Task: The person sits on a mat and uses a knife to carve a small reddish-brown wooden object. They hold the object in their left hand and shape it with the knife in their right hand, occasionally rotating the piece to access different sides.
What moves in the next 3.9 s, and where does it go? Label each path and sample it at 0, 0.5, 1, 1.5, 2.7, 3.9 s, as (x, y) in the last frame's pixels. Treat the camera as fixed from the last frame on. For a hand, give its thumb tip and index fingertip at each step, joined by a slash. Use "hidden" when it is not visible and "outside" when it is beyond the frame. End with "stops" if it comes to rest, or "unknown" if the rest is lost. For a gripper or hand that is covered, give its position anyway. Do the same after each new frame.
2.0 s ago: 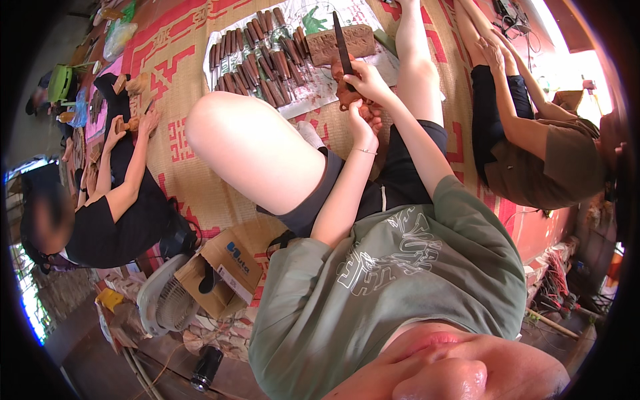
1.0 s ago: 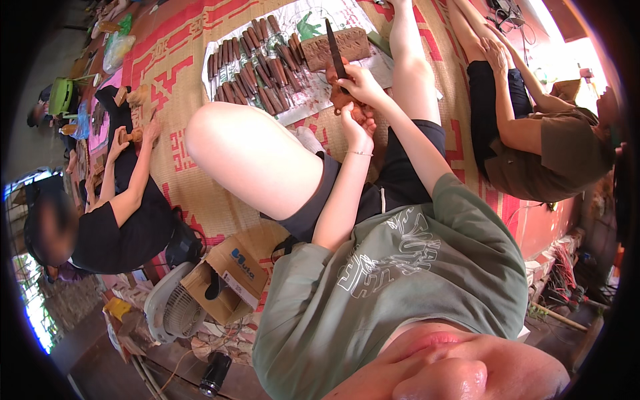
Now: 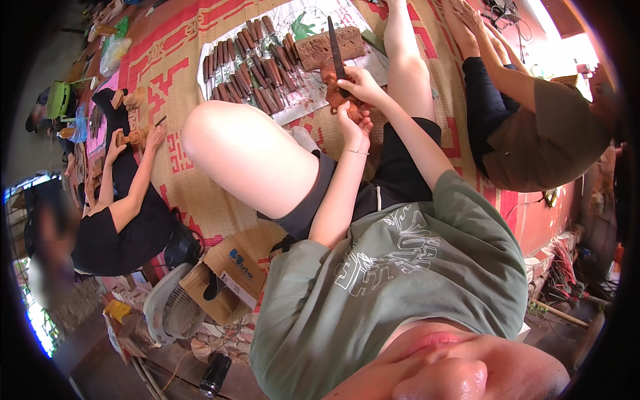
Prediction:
long dark carving knife: (336, 54) (346, 47) (352, 47) (351, 50) (381, 53) (389, 65)
right hand: (339, 81)/(337, 75) (340, 72)/(341, 63) (345, 72)/(345, 67) (345, 75)/(346, 70) (362, 68)/(362, 67) (371, 79)/(373, 77)

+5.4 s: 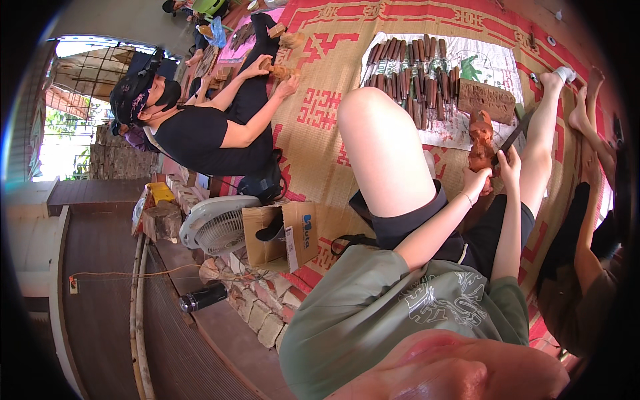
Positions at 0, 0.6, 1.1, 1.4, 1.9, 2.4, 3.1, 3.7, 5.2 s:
long dark carving knife: (512, 137) (510, 133) (509, 126) (506, 127) (503, 121) (493, 122) (502, 123) (502, 122) (514, 124)
left hand: (490, 172)/(479, 173) (491, 172)/(484, 176) (487, 166)/(483, 170) (485, 165)/(484, 172) (485, 166)/(486, 170) (485, 165)/(486, 170) (487, 167)/(486, 170) (486, 166)/(486, 170) (493, 166)/(492, 169)
right hand: (501, 149)/(503, 148) (496, 150)/(497, 144) (493, 142)/(496, 134) (491, 142)/(492, 132) (489, 141)/(492, 134) (484, 143)/(487, 137) (487, 141)/(490, 134) (486, 141)/(488, 131) (500, 139)/(502, 136)

